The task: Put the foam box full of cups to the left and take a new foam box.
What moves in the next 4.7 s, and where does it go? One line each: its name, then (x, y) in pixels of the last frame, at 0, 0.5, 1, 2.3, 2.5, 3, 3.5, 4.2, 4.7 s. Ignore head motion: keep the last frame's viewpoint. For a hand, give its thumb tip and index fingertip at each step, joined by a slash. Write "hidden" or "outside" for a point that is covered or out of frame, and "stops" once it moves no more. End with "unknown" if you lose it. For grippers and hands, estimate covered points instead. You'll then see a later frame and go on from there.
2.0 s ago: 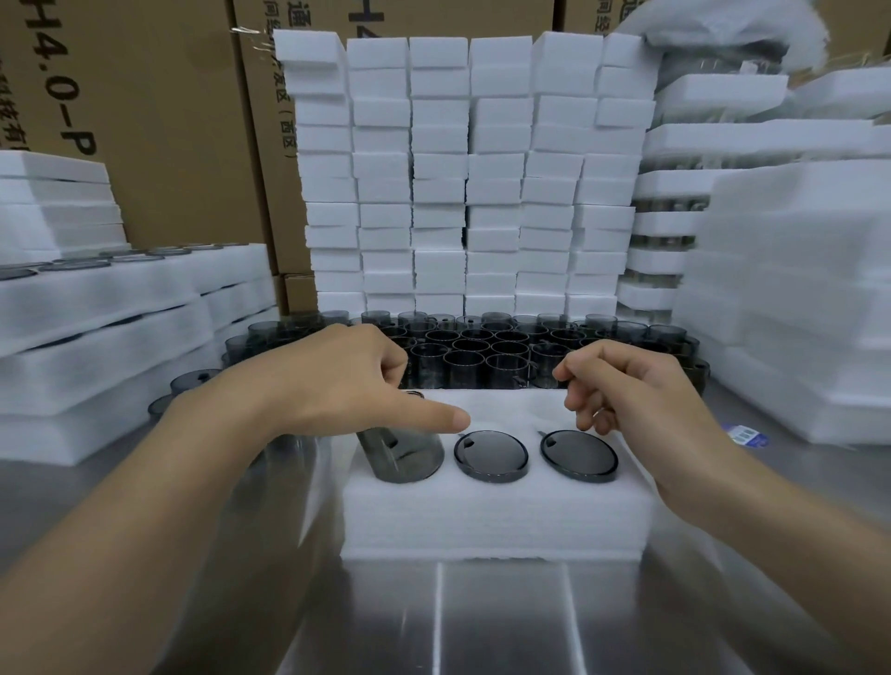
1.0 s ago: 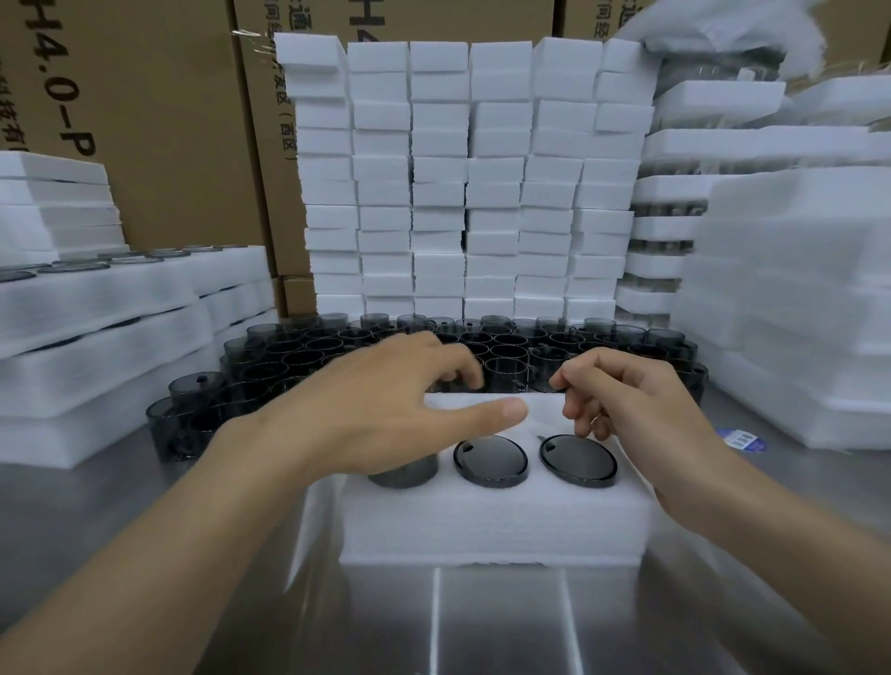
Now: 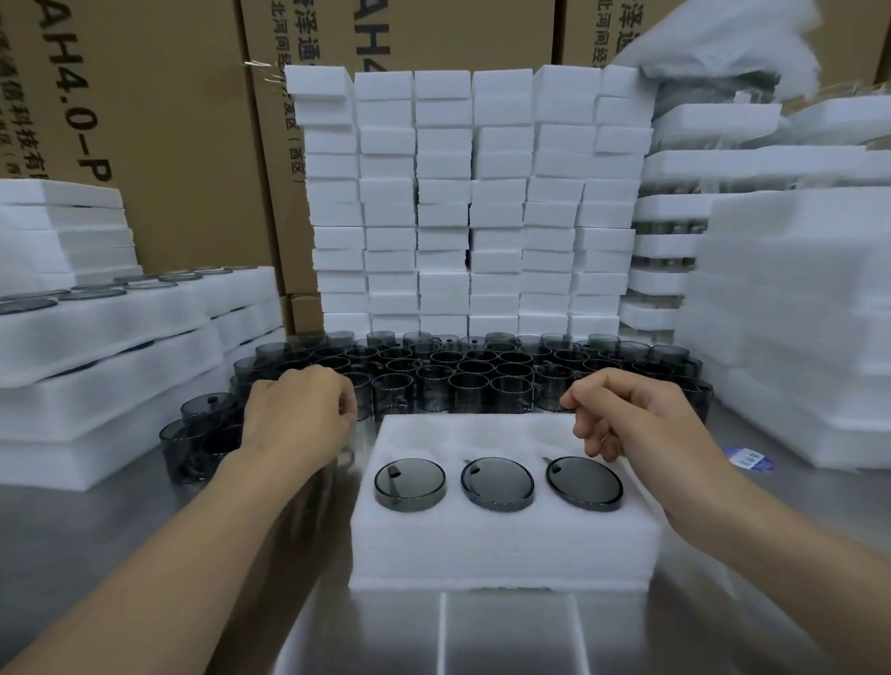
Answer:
smoky glass cup with handle: (335, 425) (349, 425) (427, 368) (533, 316) (529, 314) (569, 335) (555, 332) (540, 345) (539, 336)
left hand: (340, 408)/(350, 418) (382, 447)/(380, 404) (462, 394)/(437, 330) (524, 364)/(503, 257) (518, 363)/(502, 255) (562, 379)/(532, 271) (552, 372)/(524, 265) (507, 341)/(540, 322) (515, 327)/(552, 338)
right hand: (576, 391)/(565, 414) (573, 390)/(565, 414) (565, 393)/(560, 417) (584, 360)/(569, 325) (568, 362)/(554, 331) (600, 316)/(602, 372) (607, 304)/(582, 364) (556, 369)/(536, 334) (578, 335)/(515, 345)

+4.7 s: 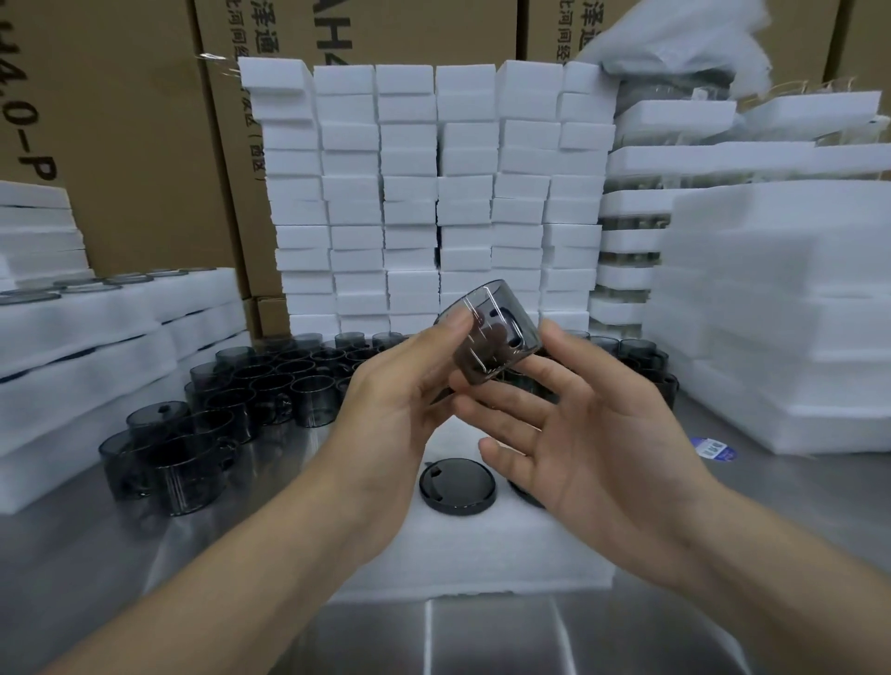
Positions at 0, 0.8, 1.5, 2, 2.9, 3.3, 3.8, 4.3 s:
smoky glass cup with handle: (490, 330) (480, 341) (451, 339) (384, 416) (380, 430) stops
left hand: (466, 322)/(508, 332) (444, 292)/(497, 334) (447, 302)/(454, 319) (408, 396)/(397, 382) (463, 460)/(464, 407) (354, 390)/(367, 383) (319, 425)/(318, 406) (321, 403)/(324, 403)
right hand: (529, 328)/(469, 341) (506, 338)/(439, 374) (555, 317)/(492, 399) (566, 330)/(529, 398) (557, 339)/(527, 401) (558, 343)/(530, 404) (622, 424)/(631, 380) (633, 427)/(644, 391)

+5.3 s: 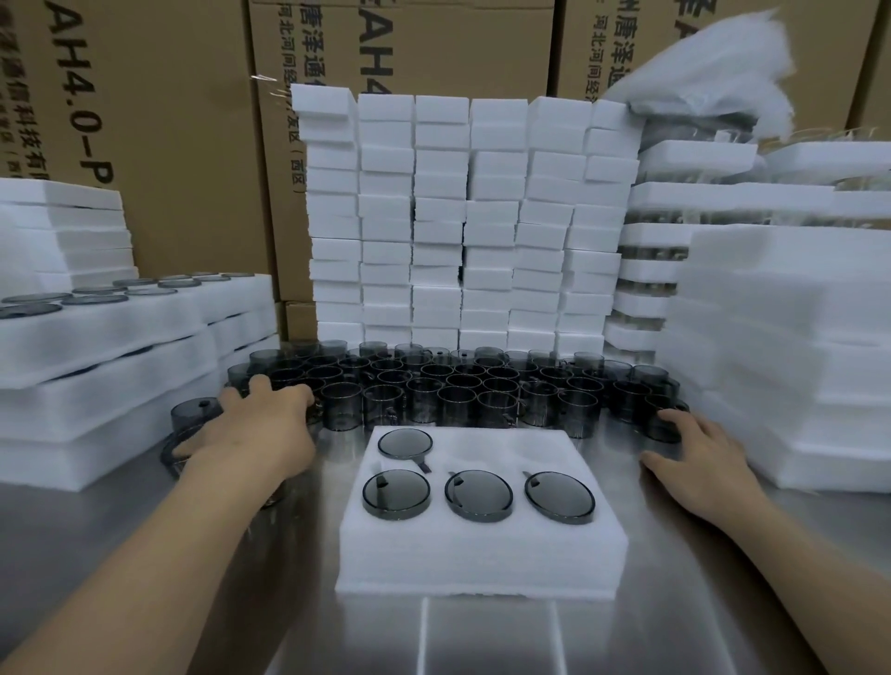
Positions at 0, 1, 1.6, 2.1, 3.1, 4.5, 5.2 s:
smoky glass cup with handle: hidden hidden hidden (474, 434) (535, 372) (522, 369) (528, 357)
left hand: (287, 439)/(314, 395) (369, 417)/(344, 420) (353, 332)/(360, 360) (498, 374)/(510, 404) (531, 407)/(510, 315) (507, 364)/(493, 326) (498, 340)/(532, 345)
right hand: (644, 455)/(659, 417) (643, 454)/(656, 429) (643, 427)/(646, 408) (481, 461)/(462, 405) (591, 365)/(558, 367) (542, 387)/(548, 379) (565, 346)/(494, 373)

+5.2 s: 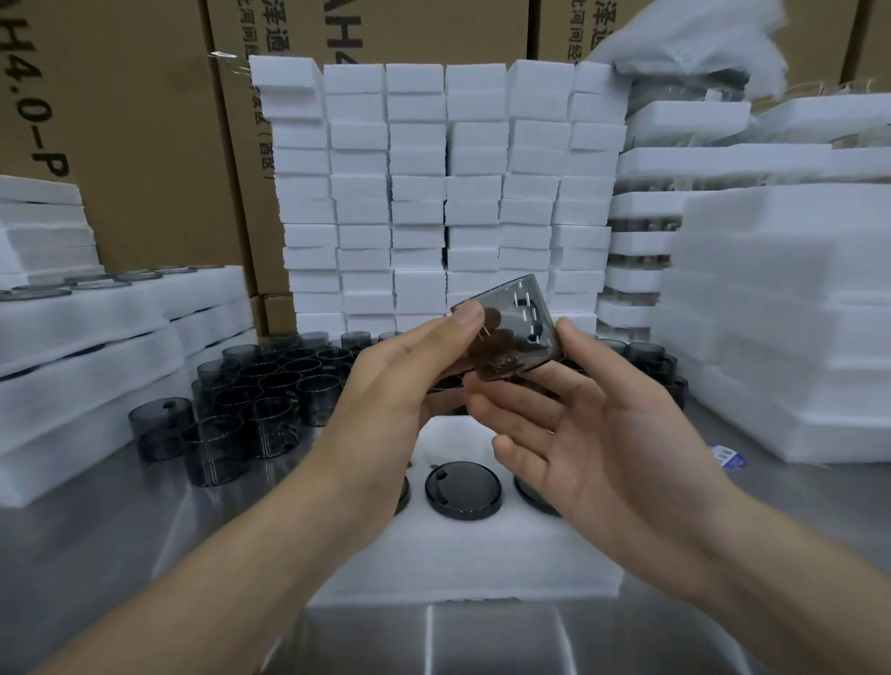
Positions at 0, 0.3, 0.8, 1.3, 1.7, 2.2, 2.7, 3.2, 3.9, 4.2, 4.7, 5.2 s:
smoky glass cup with handle: (507, 328) (507, 321) (499, 307) (542, 314) (476, 356) (456, 395) (459, 424) (457, 436) stops
smoky glass cup with handle: (216, 450) (216, 450) (216, 450) (216, 450) (216, 450) (216, 450) (216, 450) (216, 450) (216, 450) (236, 431) (274, 397) (318, 356)
left hand: (473, 312)/(514, 318) (476, 315)/(509, 326) (462, 296)/(492, 311) (461, 314)/(493, 302) (478, 362)/(473, 325) (455, 404)/(448, 343) (458, 426)/(465, 368) (449, 417)/(464, 398) (407, 396)/(428, 386) (286, 412)/(303, 388) (240, 434)/(278, 388) (351, 351)/(363, 296)
right hand: (551, 316)/(473, 352) (537, 341)/(481, 335) (552, 308)/(474, 361) (578, 312)/(480, 357) (565, 331)/(527, 356) (512, 417)/(495, 408) (502, 435)/(481, 430) (502, 442)/(483, 451) stops

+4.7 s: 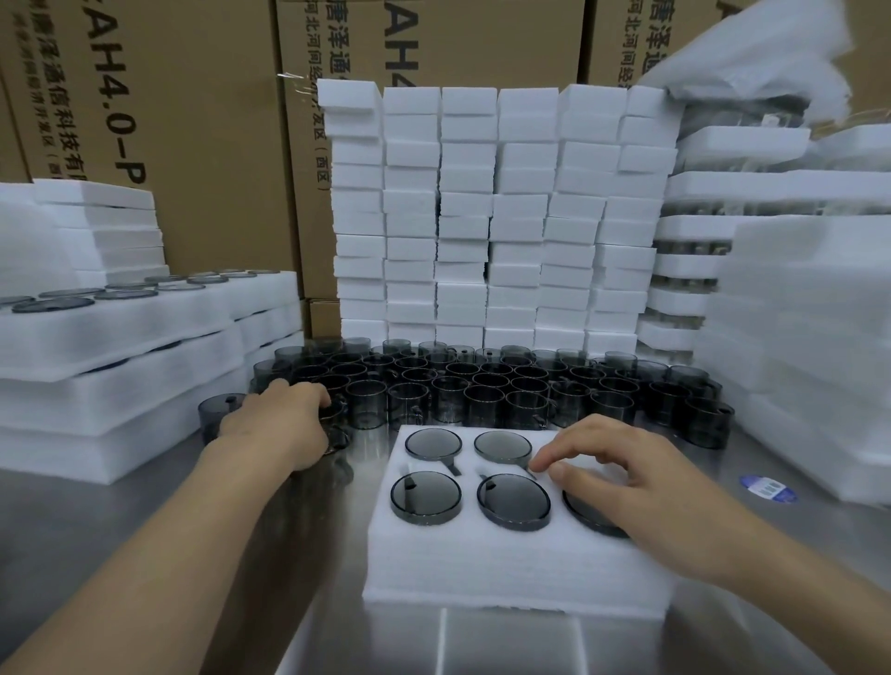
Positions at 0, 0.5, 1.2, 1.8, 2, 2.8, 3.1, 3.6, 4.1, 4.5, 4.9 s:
smoky glass cup with handle: (342, 401) (388, 366) (558, 391) (560, 365) (562, 357) (563, 371) (572, 363) (558, 371) (593, 354) (578, 352) (591, 338)
left hand: (297, 432)/(331, 390) (407, 361)/(421, 310) (528, 429)/(565, 341) (535, 409)/(536, 311) (542, 404)/(530, 307) (476, 322)/(533, 318) (487, 332)/(535, 316) (532, 350)/(529, 339) (559, 355)/(570, 343) (540, 352)/(557, 338) (497, 314)/(554, 342)
right hand: (552, 466)/(531, 467) (552, 463)/(532, 467) (584, 416)/(580, 403) (581, 408)/(586, 399) (581, 405)/(592, 378) (614, 361)/(598, 377) (617, 356)/(583, 378) (553, 403)/(556, 377) (629, 351)/(525, 392) (597, 364)/(547, 368) (617, 337)/(539, 371)

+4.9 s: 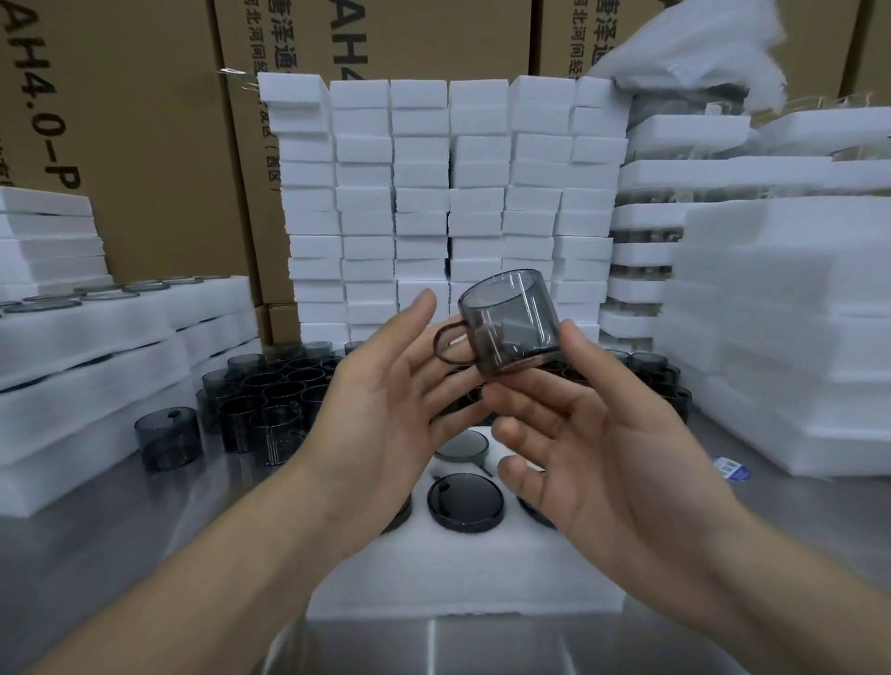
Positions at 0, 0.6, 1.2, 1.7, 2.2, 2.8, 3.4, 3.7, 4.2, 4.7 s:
smoky glass cup with handle: (510, 323) (505, 333) (485, 385) (533, 399) (532, 420) (528, 428) (532, 430) (530, 429) (530, 435) (527, 442)
left hand: (433, 306)/(498, 333) (441, 307)/(502, 323) (496, 373)/(513, 361) (421, 352)/(435, 356) (427, 405)/(434, 411) (427, 410)/(436, 419) (428, 415)/(438, 423) (427, 416)/(439, 423) (430, 420)/(441, 426) (431, 423)/(440, 426)
right hand: (553, 323)/(478, 364) (551, 327)/(471, 370) (533, 371)/(530, 408) (552, 394)/(567, 434) (546, 427)/(559, 465) (548, 431)/(556, 466) (555, 443)/(582, 462) (530, 440)/(524, 395) (537, 426)/(522, 405) (525, 442)/(510, 412)

